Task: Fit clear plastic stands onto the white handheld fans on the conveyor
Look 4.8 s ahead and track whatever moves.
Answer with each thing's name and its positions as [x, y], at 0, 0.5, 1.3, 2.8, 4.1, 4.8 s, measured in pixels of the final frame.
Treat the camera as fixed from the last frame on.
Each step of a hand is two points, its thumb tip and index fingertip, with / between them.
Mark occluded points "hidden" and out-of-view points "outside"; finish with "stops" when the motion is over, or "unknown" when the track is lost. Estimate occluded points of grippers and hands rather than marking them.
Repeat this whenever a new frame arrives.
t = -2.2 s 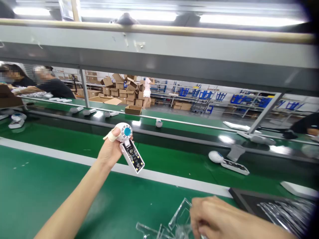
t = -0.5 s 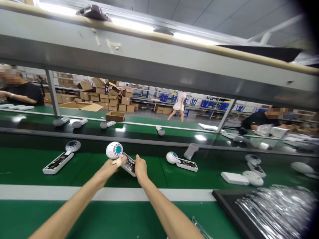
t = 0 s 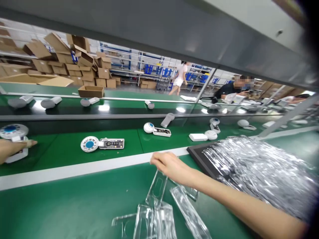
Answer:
white handheld fan: [8, 162] [16, 167] hidden [77, 138] outside outside
white handheld fan: [157, 130] [157, 130] [157, 130] [157, 130] [110, 133] [101, 141]
clear plastic stand: [157, 186] [147, 181] [105, 173] [82, 146] outside outside
clear plastic stand: [189, 192] [189, 192] [189, 192] [184, 185] [117, 143] [121, 144]
right hand: [152, 159]/[150, 166] [164, 175]/[149, 174] [105, 187]/[108, 167] [178, 178]/[178, 174] [118, 149]/[118, 132] [132, 130]/[120, 135]

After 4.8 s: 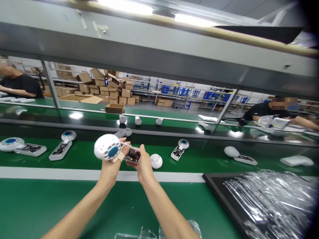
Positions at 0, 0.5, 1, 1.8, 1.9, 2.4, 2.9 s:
white handheld fan: [117, 150] [114, 167] [73, 142] [53, 139] stops
white handheld fan: [123, 133] [123, 133] [123, 133] [96, 133] [84, 137] [36, 152] [47, 145]
white handheld fan: [155, 161] [155, 161] [124, 156] [148, 208] stops
clear plastic stand: [132, 155] [130, 155] [74, 146] [45, 145] stops
clear plastic stand: outside outside outside outside outside [90, 219] [81, 227]
left hand: [129, 146]/[125, 139] [131, 158]/[126, 149] [90, 131]/[83, 127] [98, 118]/[97, 115] [86, 116]/[91, 117] [48, 123]/[55, 124] [50, 123]/[62, 123]
right hand: [143, 144]/[132, 148] [146, 140]/[131, 151] [133, 163]/[131, 157] outside outside [88, 208]/[87, 203] [91, 221]/[76, 214]

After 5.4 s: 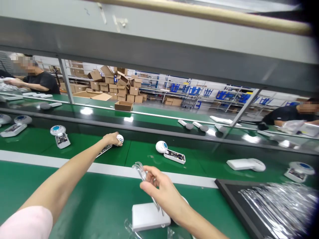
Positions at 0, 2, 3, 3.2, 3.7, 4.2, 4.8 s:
white handheld fan: [112, 144] [72, 144] [72, 144] [72, 144] hidden hidden hidden
white handheld fan: [170, 152] [137, 148] [151, 146] [157, 150] [184, 158] [142, 142] [126, 143]
white handheld fan: [246, 165] [246, 165] [246, 165] [246, 165] [246, 165] [246, 165] [197, 159]
clear plastic stand: [147, 184] [72, 150] [72, 150] [72, 150] hidden hidden hidden
clear plastic stand: hidden [128, 230] [155, 156] [159, 159] [201, 174] [142, 152] [124, 147]
left hand: [122, 146]/[120, 137] [139, 137]/[135, 139] [158, 129]/[145, 125] [155, 130]/[148, 129] [180, 151]/[172, 144] [145, 140]/[135, 136] [182, 160]/[178, 148]
right hand: [142, 181]/[140, 170] [146, 238]/[141, 238] [151, 164]/[155, 144] [156, 166]/[160, 146] [189, 149]/[175, 158] outside/[267, 238] outside

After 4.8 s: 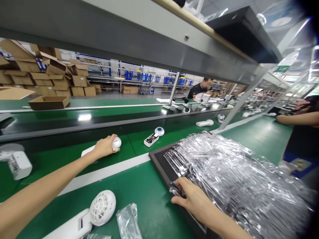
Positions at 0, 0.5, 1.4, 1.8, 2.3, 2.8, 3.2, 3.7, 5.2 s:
white handheld fan: [84, 221] [84, 221] [84, 221] [84, 221] [84, 221] [84, 221] [84, 221] [84, 221] [95, 217]
white handheld fan: [105, 147] hidden hidden hidden hidden [28, 149] outside stops
white handheld fan: [154, 137] [154, 137] [154, 137] [154, 137] [154, 137] [154, 137] [98, 155] [105, 142] [79, 146]
clear plastic stand: [177, 191] [131, 180] [7, 165] [18, 174] [63, 180] [31, 160] outside stops
clear plastic stand: hidden hidden [141, 194] [141, 194] [141, 194] [132, 186] [136, 175] [113, 148] [83, 150]
left hand: [119, 147]/[117, 137] [102, 129]/[108, 128] [90, 136]/[99, 133] [68, 129]/[84, 126] [105, 152]/[104, 143] [78, 137]/[70, 135] [120, 149]/[118, 146] [119, 128]/[114, 124] unknown
right hand: [175, 197]/[175, 189] [133, 182]/[137, 172] [94, 148]/[108, 136] [97, 165]/[107, 142] [126, 140]/[114, 152] [137, 193]/[140, 178] [134, 174]/[138, 161] [112, 150]/[121, 137] [171, 162]/[174, 159]

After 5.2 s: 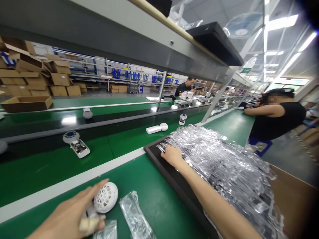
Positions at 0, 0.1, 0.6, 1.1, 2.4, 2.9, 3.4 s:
white handheld fan: [99, 208] [100, 208] [90, 150] [91, 141] [36, 168] stops
clear plastic stand: [163, 147] [162, 145] [97, 159] [101, 150] [43, 172] stops
clear plastic stand: hidden hidden [129, 229] [129, 229] [129, 237] hidden hidden
small clear plastic bag: [106, 230] [106, 230] [106, 230] [106, 230] outside outside hidden
small clear plastic bag: [136, 216] [136, 216] [136, 216] [136, 216] [131, 235] outside hidden
right hand: [164, 153]/[167, 149] [162, 149]/[164, 146] [99, 163]/[105, 142] [101, 161]/[106, 138] [136, 194]/[134, 192] [126, 193]/[126, 201] [88, 174]/[89, 183]

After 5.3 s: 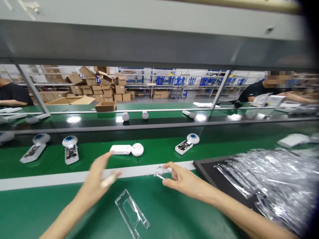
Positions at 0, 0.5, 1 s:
white handheld fan: [127, 149] [122, 143] [108, 145]
clear plastic stand: [162, 173] [144, 145] [119, 157]
right hand: [165, 181]/[163, 171] [149, 154]/[148, 143] [123, 164]/[129, 142]

